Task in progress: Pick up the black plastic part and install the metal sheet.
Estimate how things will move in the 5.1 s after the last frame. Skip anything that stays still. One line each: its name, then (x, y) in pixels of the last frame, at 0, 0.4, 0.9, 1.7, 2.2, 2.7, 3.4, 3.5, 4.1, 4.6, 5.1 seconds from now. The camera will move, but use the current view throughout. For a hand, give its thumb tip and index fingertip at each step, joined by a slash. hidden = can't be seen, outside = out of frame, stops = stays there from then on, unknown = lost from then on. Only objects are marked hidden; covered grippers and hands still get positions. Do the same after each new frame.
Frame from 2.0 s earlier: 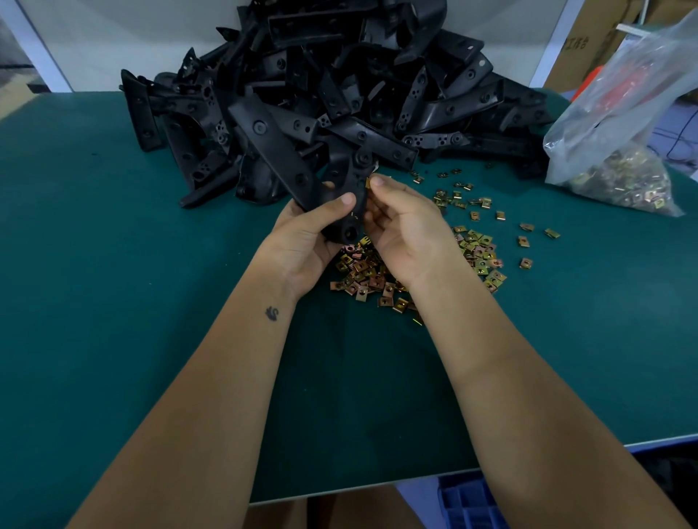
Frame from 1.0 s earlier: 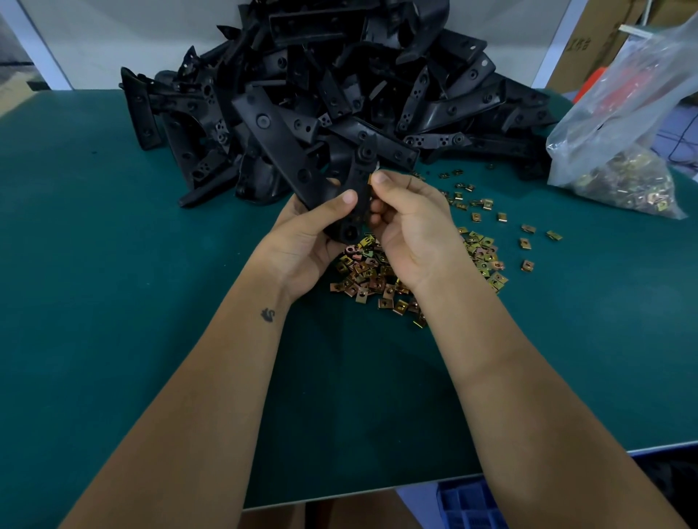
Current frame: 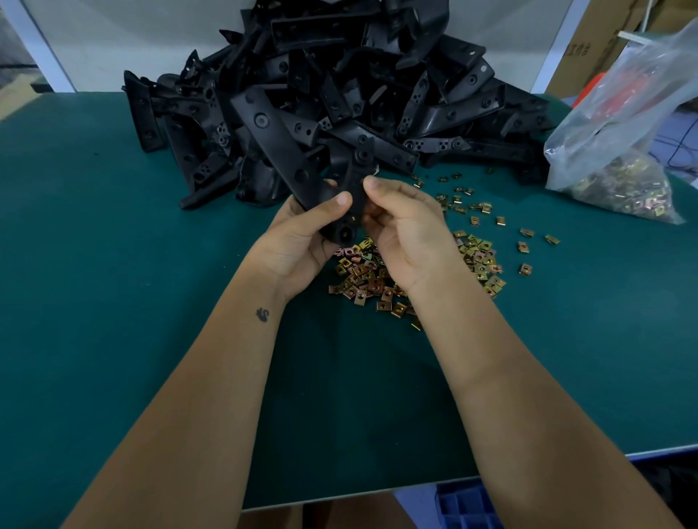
black plastic angled bracket: (301, 178) (306, 183) (308, 183) (305, 185) (306, 186) (297, 189) (278, 194) stops
small brass metal clip: (364, 181) hidden hidden (358, 186) (357, 186) (352, 187) (328, 176) stops
left hand: (347, 195)/(343, 181) (349, 203)/(347, 190) (352, 205)/(353, 188) (344, 198)/(352, 190) (342, 199)/(353, 191) (342, 202)/(342, 193) (326, 194)/(329, 191) stops
right hand: (361, 187)/(364, 187) (362, 193)/(369, 196) (357, 196)/(369, 198) (377, 183)/(352, 187) (363, 192)/(350, 190) (385, 187)/(365, 188) (371, 233)/(357, 228) (369, 231)/(353, 226) (371, 203)/(368, 187) (356, 207)/(357, 182) (360, 197)/(369, 189)

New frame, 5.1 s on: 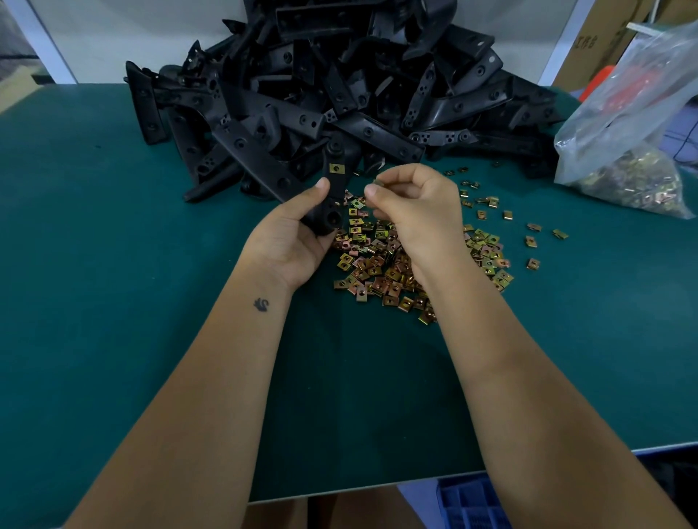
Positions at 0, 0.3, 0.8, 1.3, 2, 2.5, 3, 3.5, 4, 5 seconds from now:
black plastic angled bracket: (285, 183) (288, 174) (343, 161) (343, 161) (343, 161) (343, 161) (343, 161) (343, 161) (343, 161) (325, 186)
small brass metal clip: (373, 183) (370, 186) (363, 184) (357, 187) (352, 186) (354, 185) (351, 182) (357, 181) (353, 179) hidden
left hand: (332, 186)/(335, 182) (333, 198)/(285, 172) (319, 197)/(272, 149) (353, 193)/(360, 181) (347, 191)/(355, 187) (348, 190)/(354, 182) (346, 188)/(356, 183) (350, 186)/(353, 172) (346, 185)/(347, 168) (319, 220)/(296, 199)
right hand: (367, 190)/(376, 182) (370, 188)/(372, 184) (371, 191)/(366, 182) (365, 193)/(359, 181) (359, 195)/(356, 181) (361, 197)/(358, 188) (359, 194)/(357, 184) (362, 188)/(360, 177) (361, 187)/(362, 176) (425, 227)/(400, 217)

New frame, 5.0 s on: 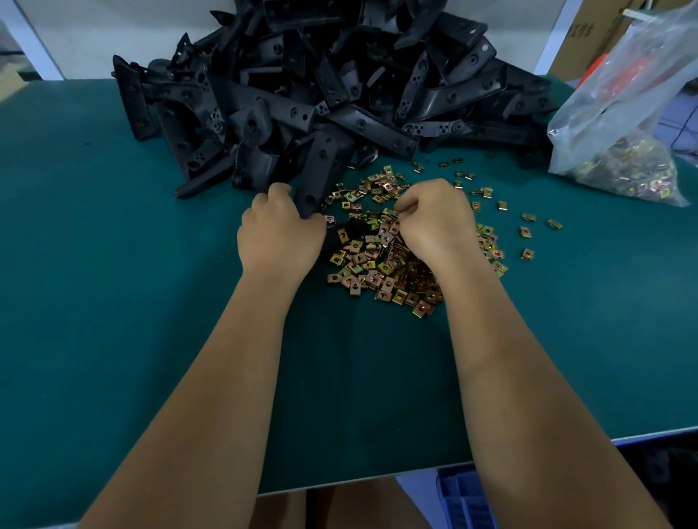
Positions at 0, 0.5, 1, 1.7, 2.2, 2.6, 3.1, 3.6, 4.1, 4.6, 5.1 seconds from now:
black plastic angled bracket: (317, 180) (251, 157) (251, 167) (263, 176) (263, 178) (262, 179) (261, 179) (263, 177) (286, 165) (286, 161) (287, 170)
small copper-toned metal clip: hidden hidden hidden hidden hidden hidden hidden (349, 189) (355, 181) (366, 166) (362, 175)
left hand: (312, 214)/(289, 193) (264, 175)/(254, 161) (301, 177)/(269, 174) (312, 181)/(279, 176) (309, 182)/(279, 177) (308, 182)/(279, 178) (306, 182)/(281, 177) (309, 182)/(282, 177) (324, 202)/(259, 150) (338, 181)/(347, 182) (308, 193)/(263, 164)
right hand: (418, 219)/(393, 210) (381, 221)/(366, 211) (350, 231)/(348, 215) (382, 199)/(368, 181) (336, 228)/(339, 230) (353, 208)/(347, 200) (331, 236)/(328, 232) (358, 189)/(351, 183) (368, 182)/(357, 180) (372, 175)/(366, 169) (370, 186)/(367, 167)

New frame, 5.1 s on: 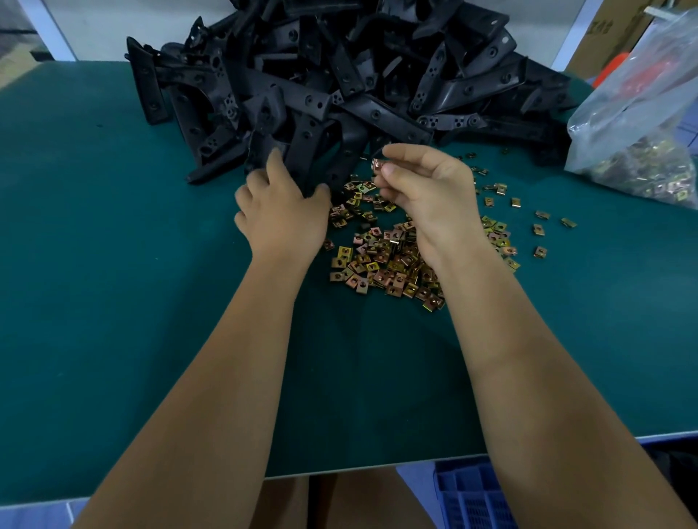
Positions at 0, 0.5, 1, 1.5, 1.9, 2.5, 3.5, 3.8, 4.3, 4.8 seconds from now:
black plastic angled bracket: (301, 158) (287, 158) (285, 159) (287, 165) (285, 163) (290, 162) (300, 161) (293, 161) (304, 162) (297, 157)
small brass metal clip: hidden hidden (333, 144) (337, 151) (334, 147) (343, 149) (355, 154) (340, 148) (351, 161) (354, 161)
small copper-toned metal clip: (377, 166) (382, 161) (349, 180) (346, 184) (344, 186) (348, 189) (338, 189) (336, 189) (344, 200) (351, 204)
left hand: (321, 183)/(276, 151) (345, 183)/(276, 154) (323, 152)/(310, 154) (329, 162)/(314, 161) (328, 164)/(311, 158) (336, 168)/(308, 159) (348, 165)/(315, 151) (331, 159)/(316, 155) (339, 162)/(323, 154) (333, 153)/(323, 148)
right hand: (385, 176)/(383, 158) (389, 167)/(383, 158) (355, 185)/(353, 175) (348, 187)/(351, 180) (345, 189)/(348, 181) (348, 193)/(361, 168) (344, 193)/(367, 178) (363, 154)/(346, 159) (359, 164)/(356, 162) (358, 161)/(352, 165)

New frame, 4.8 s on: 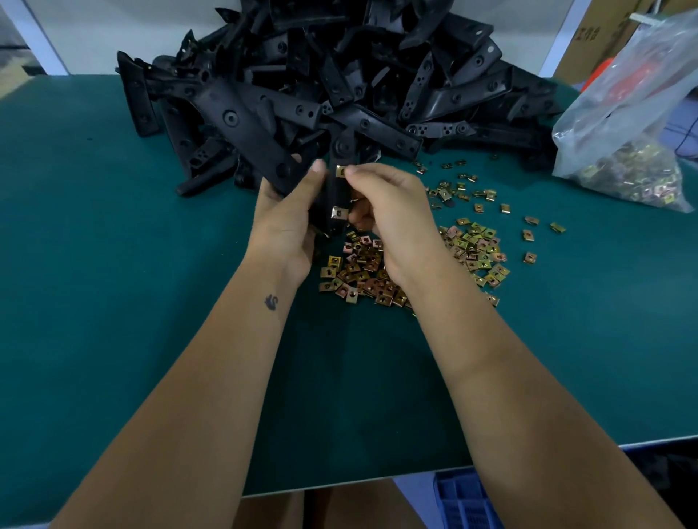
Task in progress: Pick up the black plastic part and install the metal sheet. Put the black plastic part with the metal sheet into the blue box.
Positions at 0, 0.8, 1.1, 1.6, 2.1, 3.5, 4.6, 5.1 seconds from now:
black plastic angled bracket: (284, 169) (322, 171) (404, 171) outside outside hidden hidden hidden
black plastic angled bracket: (376, 131) (376, 131) (376, 131) (376, 131) (376, 131) (368, 126) (279, 189) (262, 159)
small brass metal clip: (341, 171) (341, 111) (446, 100) outside hidden hidden hidden hidden
small copper-toned metal clip: (339, 214) (372, 132) (483, 131) outside hidden hidden hidden hidden
left hand: (320, 164)/(310, 159) (297, 162)/(297, 163) (387, 160)/(398, 148) outside outside (297, 200)/(308, 207) (275, 203)/(292, 178) (299, 190)/(281, 148)
right hand: (345, 172)/(339, 176) (342, 175)/(341, 170) (436, 161)/(436, 149) outside outside (390, 145)/(380, 152) (333, 219)/(331, 209) (328, 222)/(330, 214)

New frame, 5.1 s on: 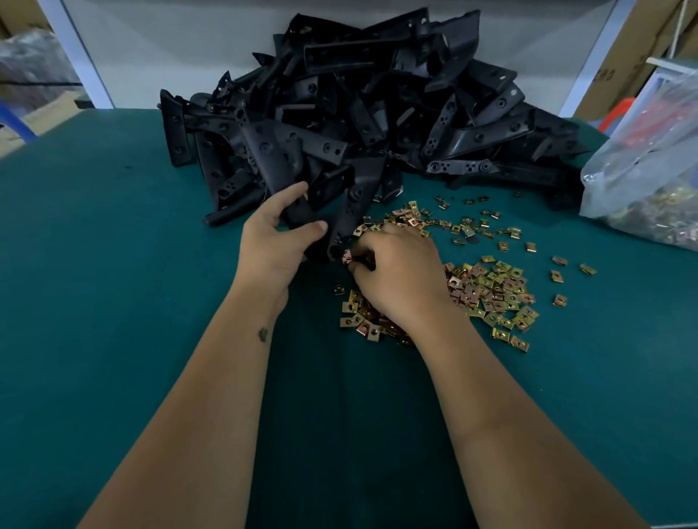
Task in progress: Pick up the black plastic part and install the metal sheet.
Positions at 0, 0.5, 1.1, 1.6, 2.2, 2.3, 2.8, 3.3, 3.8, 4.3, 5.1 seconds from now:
black plastic angled bracket: (288, 191) (287, 210) (286, 208) (291, 207) (308, 205) (307, 206) (311, 205) (311, 205) (315, 203) (321, 203) (320, 204)
small brass metal clip: hidden hidden hidden (378, 200) (374, 204) (376, 203) (373, 205) (375, 205) (379, 211) (385, 213) hidden
left hand: (324, 224)/(309, 182) (310, 231)/(244, 202) (313, 211)/(316, 211) (333, 206)/(326, 202) (346, 218)/(337, 205) (347, 217)/(337, 205) (352, 222)/(343, 200) (355, 227)/(342, 196) (361, 234)/(341, 198) (370, 237)/(344, 202) (370, 242)/(342, 202)
right hand: (351, 255)/(353, 247) (369, 245)/(368, 235) (378, 214)/(370, 216) (379, 210)/(375, 199) (380, 208)/(376, 201) (378, 210)/(378, 201) (374, 211)/(373, 199) (375, 209)/(377, 200) (376, 215)/(390, 188) (382, 217)/(397, 184) (382, 223)/(396, 195)

